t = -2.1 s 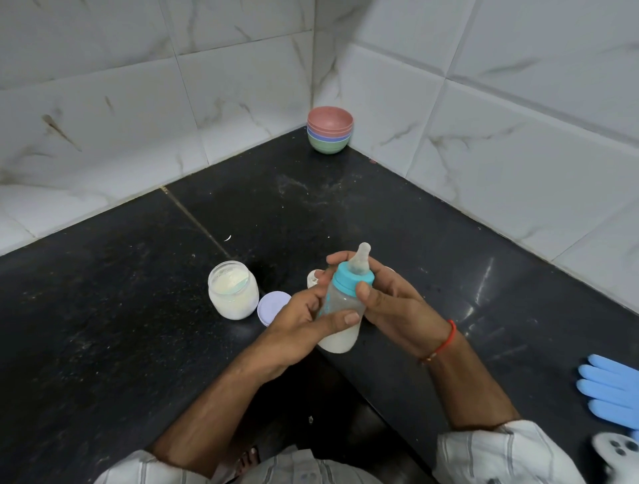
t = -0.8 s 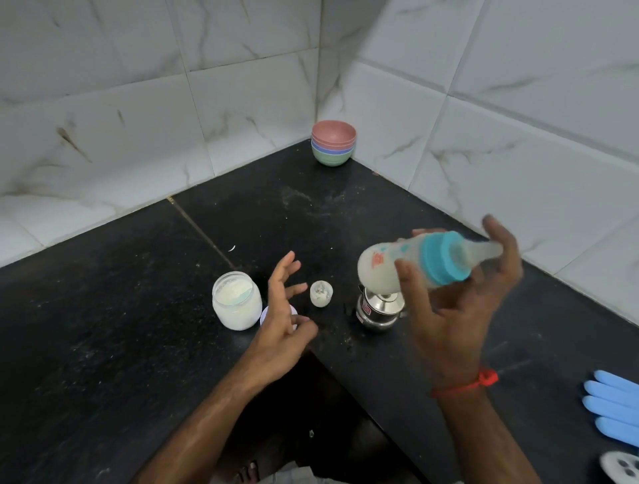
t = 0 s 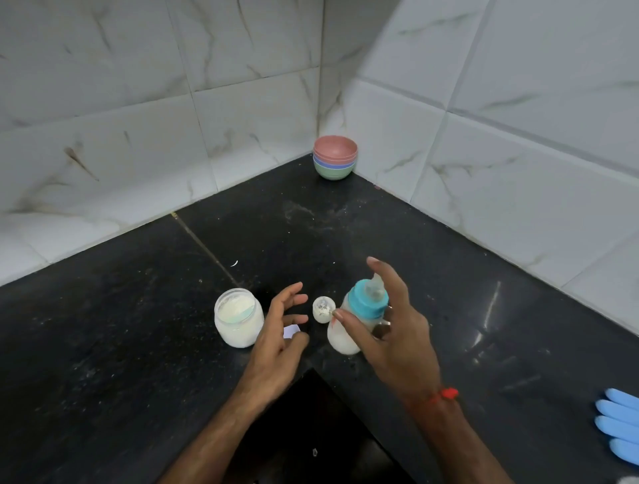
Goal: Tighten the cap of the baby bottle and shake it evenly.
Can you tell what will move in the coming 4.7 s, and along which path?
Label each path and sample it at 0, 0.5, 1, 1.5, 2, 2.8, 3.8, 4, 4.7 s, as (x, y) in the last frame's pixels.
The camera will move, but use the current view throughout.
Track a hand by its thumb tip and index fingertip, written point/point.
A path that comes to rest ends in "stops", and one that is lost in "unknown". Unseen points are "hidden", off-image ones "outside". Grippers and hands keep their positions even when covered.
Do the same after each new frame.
baby bottle with turquoise collar: (358, 315) (388, 287) (364, 303) (405, 270) (366, 276) (363, 297) (368, 283) (372, 293) (410, 272)
left hand: (299, 338)/(302, 288) (307, 334)/(307, 292) (309, 319)/(309, 284) (296, 280)/(308, 269) (301, 280)/(312, 270) (297, 284)/(307, 272) (298, 291)/(306, 279) (299, 289)/(307, 276) (302, 288)/(312, 277)
right hand: (337, 315)/(372, 260) (362, 293)/(425, 253) (344, 304)/(376, 247) (397, 270)/(471, 230) (354, 267)/(400, 224) (342, 295)/(368, 241) (370, 273)/(417, 229) (369, 278)/(412, 238) (394, 269)/(461, 239)

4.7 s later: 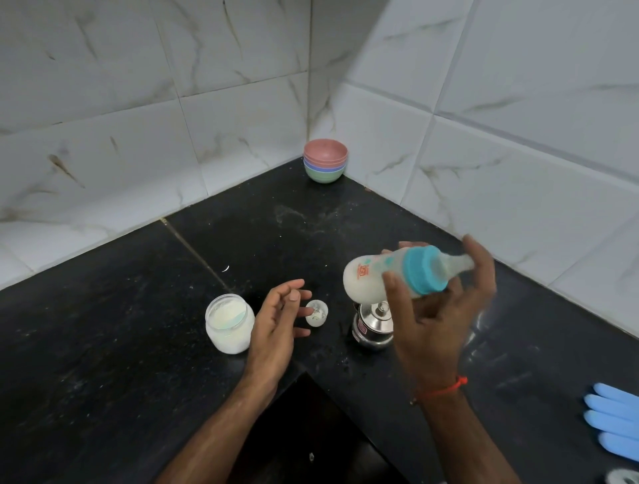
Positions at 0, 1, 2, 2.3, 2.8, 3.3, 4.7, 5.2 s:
baby bottle with turquoise collar: (398, 274) (373, 281) (369, 286) (391, 278) (350, 314) (363, 297) (355, 304) (383, 269)
right hand: (382, 272)/(446, 241) (354, 287)/(405, 241) (345, 291)/(400, 249) (366, 289)/(439, 245) (327, 311)/(353, 259) (346, 296)/(387, 243) (330, 306)/(361, 251) (358, 281)/(428, 233)

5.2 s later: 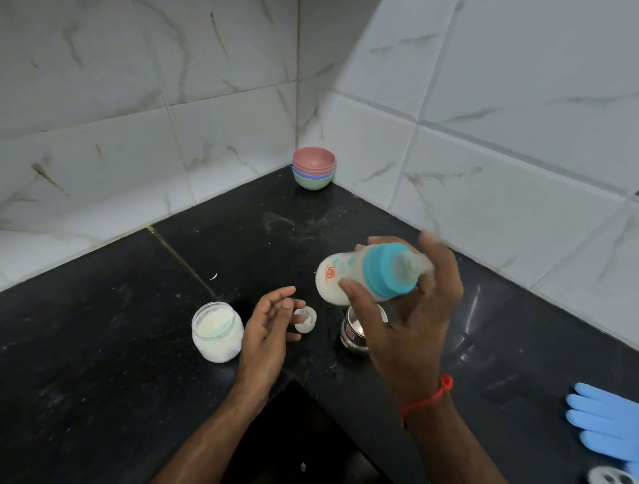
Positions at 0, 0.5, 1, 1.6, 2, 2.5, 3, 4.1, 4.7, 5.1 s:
baby bottle with turquoise collar: (364, 274) (329, 315) (356, 284) (338, 321) (349, 310) (366, 293) (357, 295) (326, 327) (359, 286) (342, 295)
right hand: (341, 287)/(406, 240) (306, 318)/(327, 266) (340, 293)/(399, 249) (321, 314)/(355, 262) (345, 296)/(376, 256) (375, 268)/(403, 244) (339, 297)/(388, 247) (302, 335)/(309, 274) (357, 271)/(396, 226) (327, 294)/(369, 237)

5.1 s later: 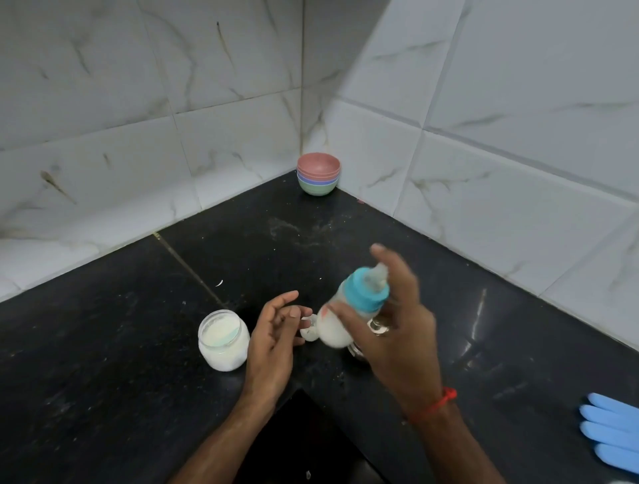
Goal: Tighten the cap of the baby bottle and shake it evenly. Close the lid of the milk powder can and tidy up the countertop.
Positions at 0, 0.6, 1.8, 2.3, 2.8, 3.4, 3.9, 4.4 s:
baby bottle with turquoise collar: (351, 307) (345, 323) (352, 291) (360, 287) (378, 266) (340, 311) (306, 274) (303, 282)
left hand: (292, 310)/(297, 294) (295, 310)/(301, 296) (283, 309)/(292, 298) (288, 310)/(296, 298) (288, 313)/(297, 302) (288, 313)/(296, 302) (235, 329)/(245, 316) (224, 339)/(236, 327)
right hand: (337, 306)/(379, 248) (329, 314)/(351, 266) (350, 279)/(381, 236) (355, 277)/(395, 229) (360, 276)/(431, 223) (331, 305)/(359, 261) (300, 271)/(313, 252) (296, 289)/(311, 251)

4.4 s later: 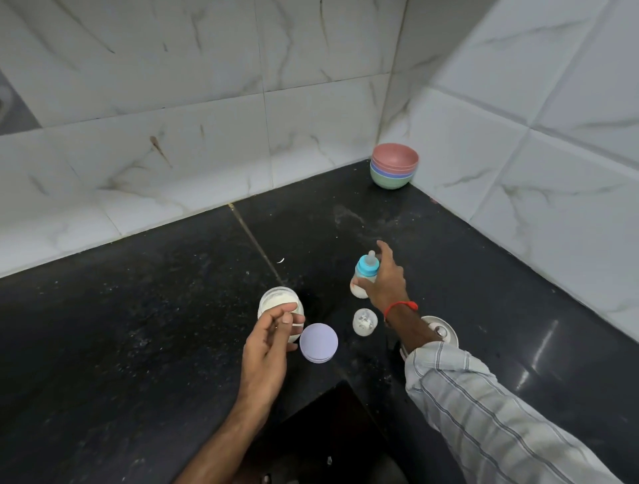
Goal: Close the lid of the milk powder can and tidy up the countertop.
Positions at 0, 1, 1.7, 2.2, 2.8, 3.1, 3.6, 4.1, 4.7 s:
glass jar of milk powder: (281, 312) (281, 312) (283, 314) (323, 336) (345, 342) (348, 348) (351, 348) (351, 351) (342, 379)
lavender jar lid: (318, 342) (317, 343) (354, 348) (354, 320) (372, 340) (377, 347) (387, 350) (388, 349) (371, 354)
left hand: (285, 315)/(297, 307) (276, 330)/(259, 302) (305, 333)/(269, 293) (348, 364)/(322, 302) (364, 379)/(333, 279) (365, 390)/(338, 282) (369, 392)/(344, 278) (367, 392)/(342, 280) (365, 394)/(341, 300)
right hand: (356, 281)/(377, 245) (308, 360)/(322, 317) (334, 359)/(358, 346) (335, 337)/(355, 290) (366, 360)/(354, 298) (370, 367)/(359, 298) (366, 342)/(385, 323) (361, 351)/(374, 308) (339, 360)/(345, 304)

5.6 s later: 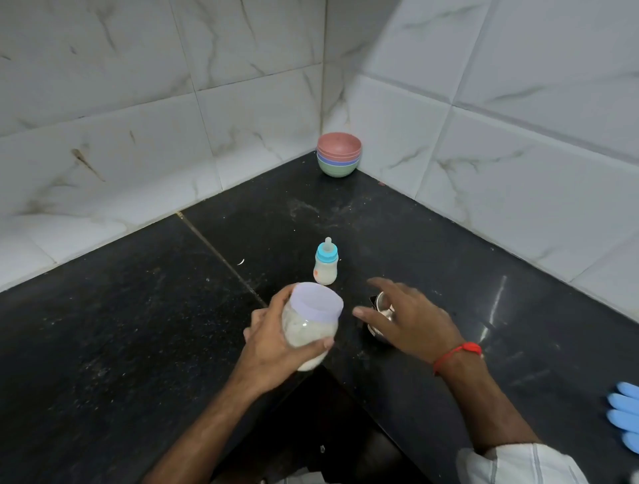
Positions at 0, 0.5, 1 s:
glass jar of milk powder: (310, 330) (281, 279) (283, 273)
lavender jar lid: (316, 301) (278, 264) (279, 258)
small steel kettle: (386, 316) (391, 310) (377, 278)
left hand: (333, 348)/(304, 284) (299, 289)/(264, 257) (300, 285)/(267, 253)
right hand: (357, 308)/(366, 279) (382, 323)/(402, 280) (371, 291)/(391, 261)

